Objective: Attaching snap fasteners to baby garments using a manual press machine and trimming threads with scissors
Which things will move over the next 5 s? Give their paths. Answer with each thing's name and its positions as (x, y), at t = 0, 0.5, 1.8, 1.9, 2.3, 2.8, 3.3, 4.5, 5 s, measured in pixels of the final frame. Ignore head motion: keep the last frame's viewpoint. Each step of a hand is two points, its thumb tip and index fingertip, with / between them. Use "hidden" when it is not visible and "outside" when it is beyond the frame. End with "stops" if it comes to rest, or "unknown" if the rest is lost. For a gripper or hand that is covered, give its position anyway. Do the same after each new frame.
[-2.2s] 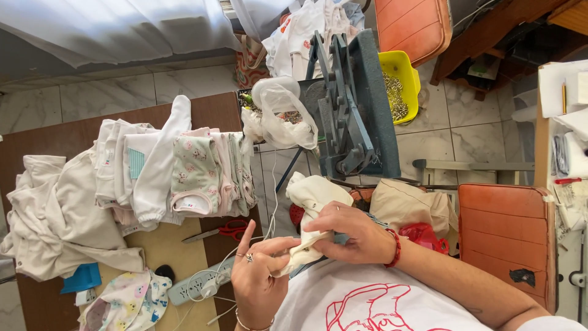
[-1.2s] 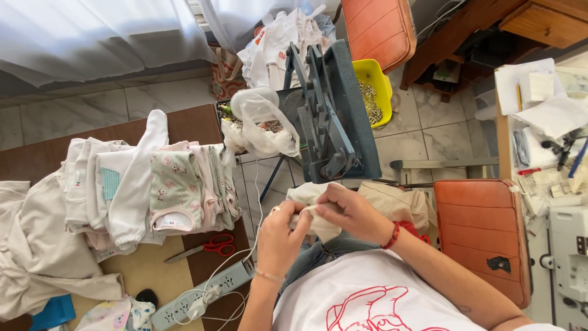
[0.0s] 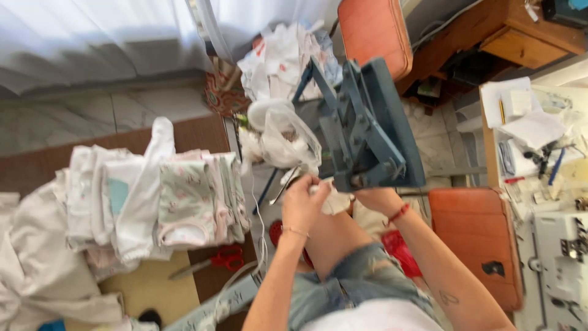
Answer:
cream baby garment: (334, 200) (336, 199) (353, 212) (352, 211) (353, 208) (363, 207) (358, 215) (346, 214) (340, 212)
left hand: (328, 185)/(323, 187) (328, 186)/(326, 187) (357, 230)/(359, 237) (356, 230)/(359, 238) (344, 233)/(355, 234) (339, 239)/(357, 216) (347, 240)/(364, 231) (331, 241)/(348, 229) (327, 240)/(344, 227)
right hand: (355, 182)/(343, 175) (355, 177)/(341, 171) (361, 231)/(353, 231) (360, 229)/(354, 229) (362, 225)/(355, 227) (354, 235)/(359, 229) (381, 130)/(378, 129) (340, 191)/(335, 181) (353, 191)/(351, 188)

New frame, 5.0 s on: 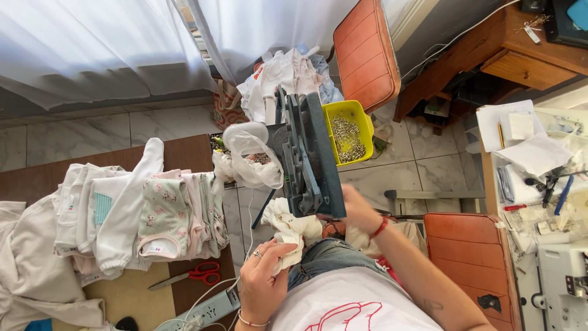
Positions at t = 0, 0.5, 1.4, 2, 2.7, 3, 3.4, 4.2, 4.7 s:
cream baby garment: (291, 232) (296, 237) (288, 233) (287, 229) (296, 228) (295, 229) (288, 229) (259, 285) (296, 290)
left hand: (277, 260)/(292, 248) (278, 264)/(293, 252) (274, 262)/(289, 250) (286, 246)/(288, 242) (296, 243)/(298, 238) (296, 244)/(299, 239) (284, 248)/(291, 240) outside outside
right hand: (314, 211)/(314, 208) (350, 158)/(350, 158) (350, 147)/(342, 144) (321, 190)/(321, 189) (306, 200)/(304, 199) (304, 203)/(300, 201) (315, 216)/(312, 213) (349, 273)/(343, 260) (395, 300)/(380, 296)

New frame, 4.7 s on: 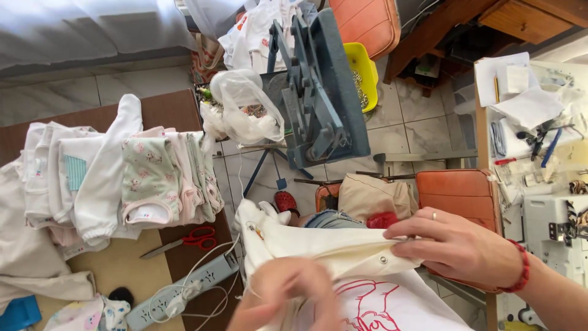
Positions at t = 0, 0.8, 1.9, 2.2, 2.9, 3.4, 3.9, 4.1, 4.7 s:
cream baby garment: (308, 248) (312, 240) (302, 241) (299, 246) (308, 208) (300, 192) (298, 182) (299, 182) (304, 186)
left hand: (281, 298)/(325, 314) (368, 247)/(382, 243) (388, 250)/(383, 247) (377, 247)/(377, 242) (304, 194)/(303, 193) (290, 179)/(289, 180) (285, 167)/(285, 170) stops
right hand: (410, 253)/(394, 250) (442, 231)/(425, 233) (436, 223)/(416, 233) (451, 243)/(397, 228) (314, 200)/(313, 197) (311, 180)/(314, 187) (328, 161)/(312, 156) (310, 170)/(306, 155) (311, 174)/(309, 162)

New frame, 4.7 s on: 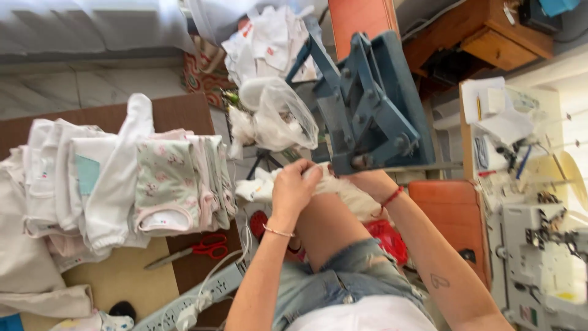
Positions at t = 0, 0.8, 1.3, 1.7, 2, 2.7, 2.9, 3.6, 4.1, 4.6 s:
cream baby garment: (333, 188) (326, 185) (330, 210) (356, 213) (370, 207) (353, 191) (354, 191) (341, 201) (337, 208) (339, 208)
left hand: (321, 171)/(320, 173) (322, 173)/(320, 175) (342, 205)/(344, 204) (365, 206)/(365, 205) (374, 206)/(372, 202) (380, 209)/(373, 207) (379, 206)/(370, 207) (353, 218)/(350, 218) (346, 219)/(343, 220) (346, 220)/(344, 222)
right hand: (337, 177)/(333, 166) (336, 178)/(331, 166) (366, 222)/(359, 206) (381, 216)/(374, 205) (389, 205)/(386, 206) (397, 200)/(396, 203) (394, 201)/(390, 205) (349, 83)/(346, 89) (349, 139)/(356, 148) (340, 178)/(351, 185)

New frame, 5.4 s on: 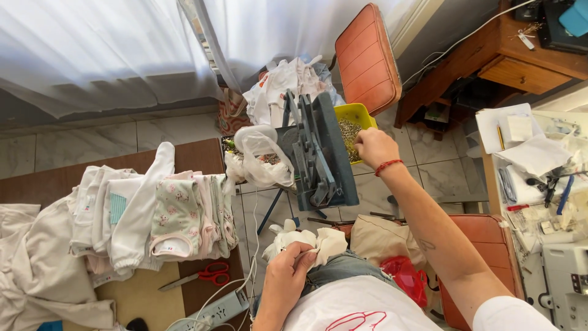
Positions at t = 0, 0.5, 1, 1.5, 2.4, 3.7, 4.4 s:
cream baby garment: (305, 243) (299, 242) (296, 243) (295, 245) (317, 251) (314, 279) (321, 278)
left hand: (313, 255)/(312, 255) (313, 251)/(312, 253) (313, 253)/(312, 256) (313, 255)/(312, 256) (285, 287)/(276, 283) (311, 312)/(302, 315) (308, 301)/(298, 312)
right hand: (358, 145)/(356, 149) (324, 190)/(325, 190) (318, 200)/(304, 194) (323, 210)/(316, 202) (422, 269)/(414, 256) (351, 312)/(359, 304) (367, 295)/(362, 291)

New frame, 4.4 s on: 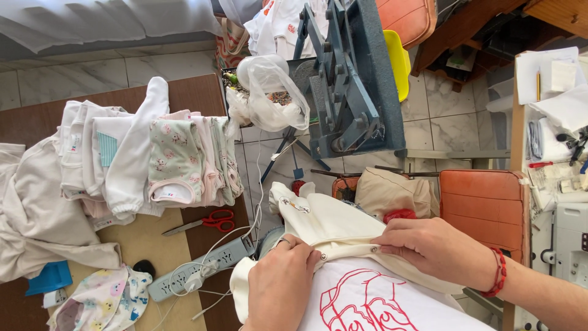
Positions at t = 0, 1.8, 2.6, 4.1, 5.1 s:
cream baby garment: (333, 232) (304, 241) (306, 250) (347, 235) (319, 233)
left hand: (317, 254)/(306, 264) (250, 295)/(245, 304) outside (329, 279)/(323, 287) (326, 279)/(322, 280)
right hand: (384, 251)/(377, 246) (345, 270)/(324, 264) (344, 270)/(322, 266) (428, 251)/(420, 249) (359, 273)/(362, 277)

